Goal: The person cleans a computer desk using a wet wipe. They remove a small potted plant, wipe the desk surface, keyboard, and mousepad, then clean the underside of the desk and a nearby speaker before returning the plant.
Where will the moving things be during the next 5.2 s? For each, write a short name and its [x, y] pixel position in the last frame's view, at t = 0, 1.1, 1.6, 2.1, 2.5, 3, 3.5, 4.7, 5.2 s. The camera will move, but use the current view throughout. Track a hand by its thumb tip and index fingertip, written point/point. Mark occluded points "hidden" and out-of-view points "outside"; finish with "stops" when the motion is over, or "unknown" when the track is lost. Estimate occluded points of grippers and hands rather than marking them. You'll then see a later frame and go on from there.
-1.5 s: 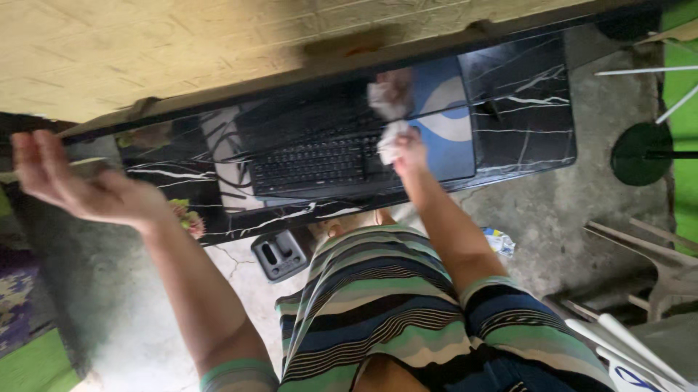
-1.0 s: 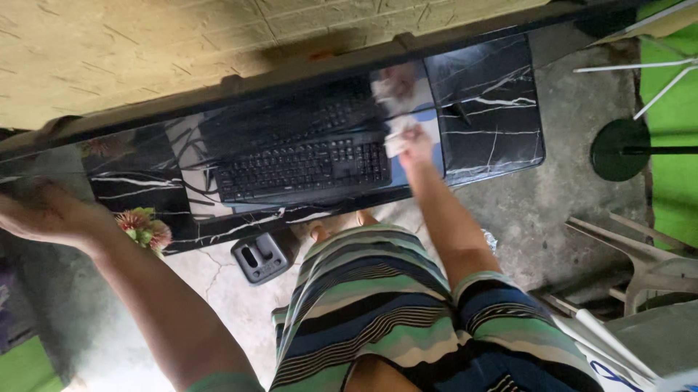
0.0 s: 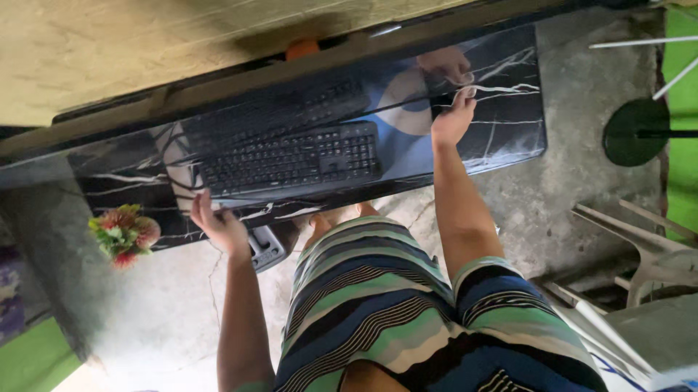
white wet wipe: [464, 97] [376, 162] [338, 190] [328, 183] [340, 195] [317, 206] [257, 217] [322, 201] [289, 196]
left hand: [223, 215]/[208, 191] [294, 249]/[297, 238] [334, 238]/[339, 230] [345, 236]/[352, 229] [336, 260]/[342, 255] [249, 226]/[235, 221] [240, 228]/[239, 222] [249, 226]/[244, 219] [250, 228]/[245, 220]
right hand: [457, 100]/[467, 82] [365, 173]/[362, 153] [329, 204]/[317, 190] [327, 190]/[326, 172] [341, 204]/[338, 186] [319, 226]/[313, 207] [265, 247]/[249, 226] [323, 216]/[316, 200] [277, 227]/[271, 198]

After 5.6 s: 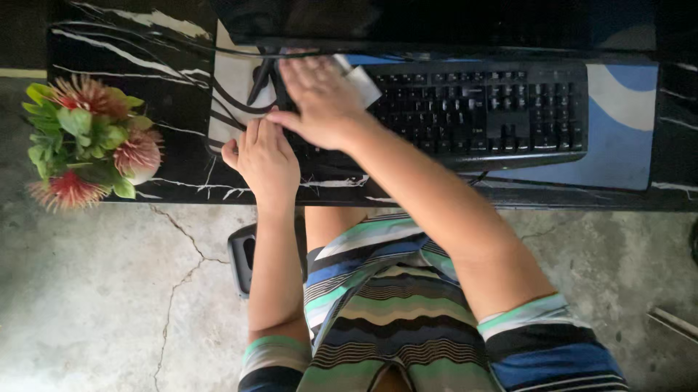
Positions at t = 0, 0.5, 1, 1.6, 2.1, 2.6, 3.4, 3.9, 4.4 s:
white wet wipe: [347, 81] [355, 116] [413, 87] [506, 88] [494, 88] [653, 90] [595, 82] [590, 148] [457, 131]
right hand: [270, 116]/[288, 59] [325, 193]/[331, 126] [391, 115]/[424, 60] [506, 111]/[511, 80] [481, 123]/[495, 98] [647, 110]/[651, 94] [570, 115]/[588, 82] [563, 164]/[587, 128] [387, 180]/[404, 131]

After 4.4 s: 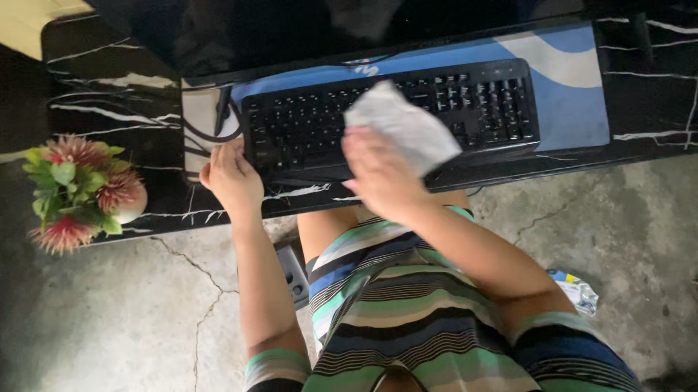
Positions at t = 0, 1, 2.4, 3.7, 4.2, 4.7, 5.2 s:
white wet wipe: [404, 128] [593, 105] [620, 63] stops
black keyboard: [390, 121] [390, 121] [416, 129] [377, 75] stops
black flat-screen monitor: [382, 28] [382, 28] [382, 28] outside outside outside outside
left hand: [239, 156]/[243, 144] [238, 141]/[237, 126] [107, 54]/[110, 57] [198, 73]/[178, 54] [176, 67]/[164, 54] [175, 79]/[158, 62] [179, 86]/[167, 72]
right hand: [349, 187]/[349, 140] [613, 101]/[599, 88] [591, 108]/[577, 92] outside outside outside outside

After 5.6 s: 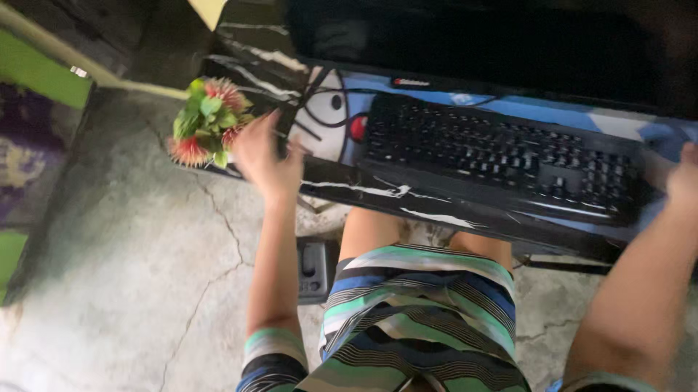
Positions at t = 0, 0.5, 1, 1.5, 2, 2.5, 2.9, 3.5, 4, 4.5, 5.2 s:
red flowers in white pot: [212, 124] [203, 79] [213, 53] [236, 62] [236, 62] [236, 62] [236, 62] [236, 62] [236, 62] [236, 62] hidden
left hand: [295, 141]/[269, 119] [243, 104]/[159, 97] [248, 81]/[173, 78] [304, 139]/[264, 108] [453, 230]/[452, 200] [476, 260]/[480, 240] [454, 252]/[456, 232] [469, 274]/[472, 255] [533, 305]/[546, 283] [573, 327]/[587, 303] [527, 262]/[539, 239]
right hand: [651, 166]/[658, 161] [322, 163]/[313, 140] [306, 184]/[299, 163] [355, 181]/[354, 160] [551, 241]/[565, 226] [511, 244]/[519, 231] [502, 219]/[506, 208] [482, 247]/[494, 235] [575, 312]/[591, 302] outside outside

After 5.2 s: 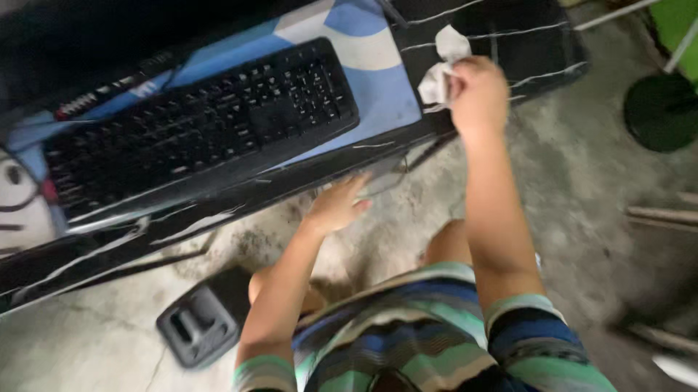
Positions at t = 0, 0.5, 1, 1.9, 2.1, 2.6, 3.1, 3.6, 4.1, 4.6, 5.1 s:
white wet wipe: [443, 69] [407, 144] [409, 115] [437, 91] [429, 89] [402, 91] [385, 100] [395, 105] [398, 105] [382, 117] [366, 131]
small green potted plant: [335, 225] [335, 225] [371, 93] [383, 176] [377, 178] [364, 201] stops
left hand: [369, 206]/[367, 178] [332, 119]/[326, 107] [361, 92]/[351, 76] [368, 170]/[372, 167] [354, 166]/[360, 162] [323, 182]/[327, 162] [307, 119]/[301, 97] [318, 111]/[314, 99] [311, 115]/[306, 104] [270, 114]/[262, 108] [264, 118]/[256, 115]
right hand: [455, 79]/[454, 73] [418, 129]/[414, 126] [424, 104]/[422, 102] [456, 83]/[457, 77] [450, 83]/[449, 79] [417, 85]/[417, 75] [390, 106]/[391, 96] [394, 95]/[394, 87] [407, 88]/[409, 75] [381, 97]/[390, 83] [367, 111]/[365, 93]

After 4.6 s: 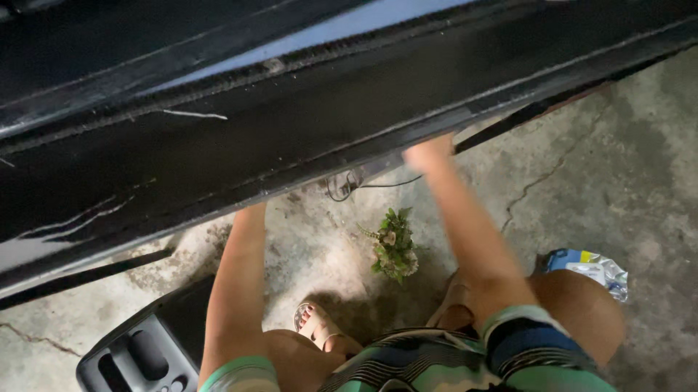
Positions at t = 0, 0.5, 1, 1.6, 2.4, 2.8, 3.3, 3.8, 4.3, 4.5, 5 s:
white wet wipe: [396, 148] [378, 166] [359, 184] hidden hidden [413, 163] [432, 125] [381, 148] [390, 144] [317, 174] hidden
black box-shaped device with cable: [376, 169] [376, 169] hidden hidden hidden hidden [368, 137] [287, 160] [264, 182] [256, 185] [289, 187]
left hand: [272, 151]/[263, 144] [265, 155]/[257, 152] [262, 161]/[255, 162] [259, 169]/[254, 175] [271, 167]/[267, 174] [308, 154]/[303, 159] [343, 136]/[332, 147] [274, 134]/[259, 145] [255, 135]/[248, 128] [256, 136]/[251, 130] [247, 143]/[247, 140]
right hand: [394, 127]/[403, 110] [378, 144]/[375, 124] [333, 140]/[334, 120] [344, 104]/[350, 87] [375, 108]/[387, 92] [386, 117]/[398, 102] [434, 95]/[446, 98] [373, 155]/[389, 158] [392, 149]/[384, 144] [320, 191]/[306, 183] [356, 109]/[362, 94]

